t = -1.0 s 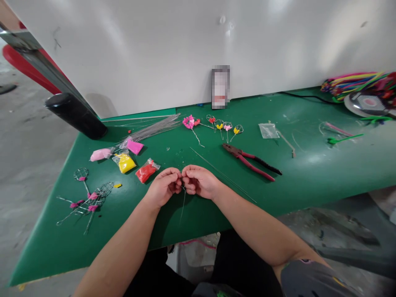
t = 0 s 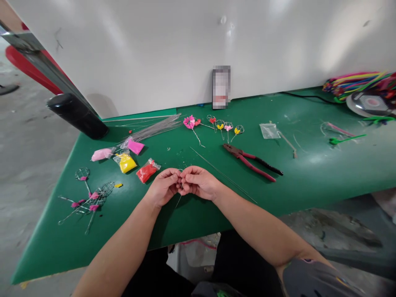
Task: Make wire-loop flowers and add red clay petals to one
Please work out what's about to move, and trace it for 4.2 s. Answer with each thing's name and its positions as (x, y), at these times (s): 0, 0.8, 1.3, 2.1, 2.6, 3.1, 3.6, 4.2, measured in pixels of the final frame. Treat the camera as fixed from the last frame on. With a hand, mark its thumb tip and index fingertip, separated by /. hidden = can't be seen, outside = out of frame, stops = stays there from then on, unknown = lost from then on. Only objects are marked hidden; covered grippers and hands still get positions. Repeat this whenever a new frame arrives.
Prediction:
silver wire loop with twisted stem: (181, 186) (183, 185) (183, 184) (182, 181) (184, 177) (184, 180) (178, 177) (178, 177)
right hand: (184, 176)/(183, 176) (184, 169)/(185, 170) (182, 172)/(184, 172) (182, 176)/(182, 176) (185, 171)/(186, 172) (183, 174)/(184, 176) (177, 182)/(180, 179) (184, 183)/(180, 185)

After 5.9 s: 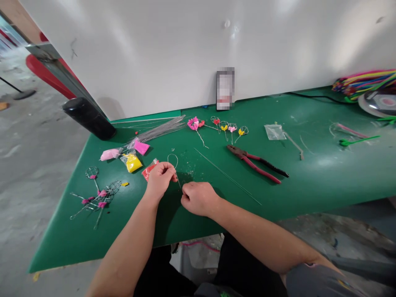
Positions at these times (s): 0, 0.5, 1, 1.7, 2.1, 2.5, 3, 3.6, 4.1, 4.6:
silver wire loop with twisted stem: (176, 174) (173, 172) (176, 174) (169, 169) (171, 171) (168, 168) (173, 173) stops
left hand: (175, 169)/(175, 172) (171, 168)/(170, 169) (176, 170)/(174, 172) (166, 165)/(164, 166) (168, 166)/(167, 168) (165, 164)/(163, 166) (171, 168)/(169, 170) stops
right hand: (185, 195)/(185, 195) (187, 197)/(183, 196) (188, 196)/(182, 199) (186, 182)/(186, 184) (188, 187)/(187, 190) (188, 177)/(186, 181) (183, 187)/(186, 193) (181, 189)/(182, 194) (177, 192)/(178, 198) (178, 194)/(181, 198)

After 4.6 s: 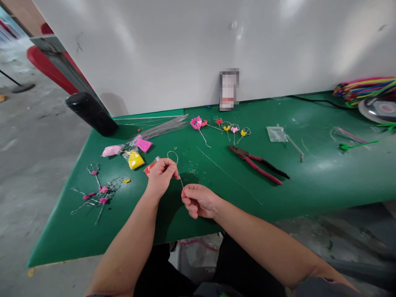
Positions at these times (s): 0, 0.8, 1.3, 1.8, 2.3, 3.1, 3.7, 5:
long straight silver wire: (230, 176) (230, 176) (230, 176) (230, 176) (230, 176) (227, 174) (217, 170) (224, 170)
right hand: (181, 191)/(184, 195) (181, 194)/(182, 198) (179, 190)/(182, 194) (184, 169)/(184, 170) (185, 169)/(184, 171) (217, 164)/(221, 165) (203, 161)/(202, 158) (186, 166)/(188, 171)

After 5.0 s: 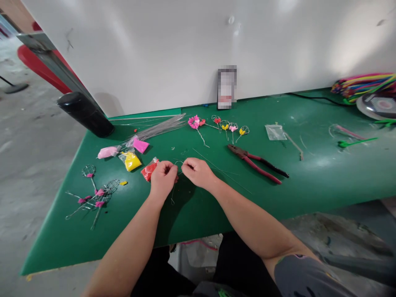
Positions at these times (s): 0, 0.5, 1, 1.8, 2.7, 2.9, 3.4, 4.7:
silver wire loop with twisted stem: (176, 177) (182, 180) (183, 181) (186, 181) (185, 180) (186, 179) (176, 179) (178, 170)
left hand: (176, 168)/(175, 171) (180, 169)/(177, 171) (181, 170)/(177, 167) (179, 172)/(178, 173) (180, 169)/(179, 166) (181, 170)/(179, 170) (174, 167)/(172, 167) (171, 164)/(172, 162)
right hand: (184, 167)/(186, 173) (184, 168)/(185, 167) (184, 167)/(186, 167) (186, 171)/(189, 169) (185, 169)/(187, 167) (185, 164)/(186, 165) (174, 181)/(178, 182) (182, 172)/(183, 175)

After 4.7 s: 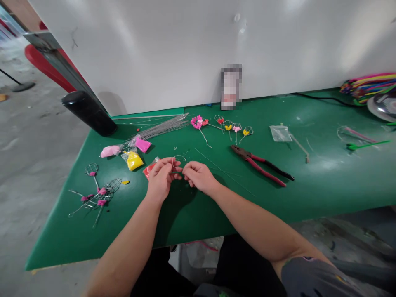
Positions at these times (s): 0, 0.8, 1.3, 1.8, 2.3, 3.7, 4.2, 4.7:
left hand: (173, 164)/(174, 162) (179, 167)/(179, 174) (179, 169)/(179, 170) (179, 170)/(175, 169) (176, 168)/(173, 168) (180, 170)/(180, 173) (183, 169)/(182, 168) (182, 170)/(181, 170)
right hand: (184, 172)/(185, 176) (183, 177)/(185, 180) (183, 172)/(185, 173) (185, 174)/(185, 174) (180, 177)/(179, 179) (185, 170)/(185, 173) (186, 169)/(188, 173) (206, 158)/(208, 159)

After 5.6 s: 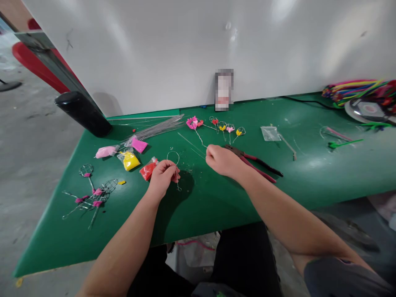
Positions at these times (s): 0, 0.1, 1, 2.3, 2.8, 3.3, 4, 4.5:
long straight silver wire: (210, 159) (204, 157) (202, 166) (206, 173) stops
right hand: (208, 158)/(207, 162) (206, 157)/(202, 158) (206, 166)/(199, 169) (181, 165)/(182, 171) (182, 166)/(183, 172) (182, 166)/(183, 173) (182, 169)/(181, 172) (180, 171)/(179, 174)

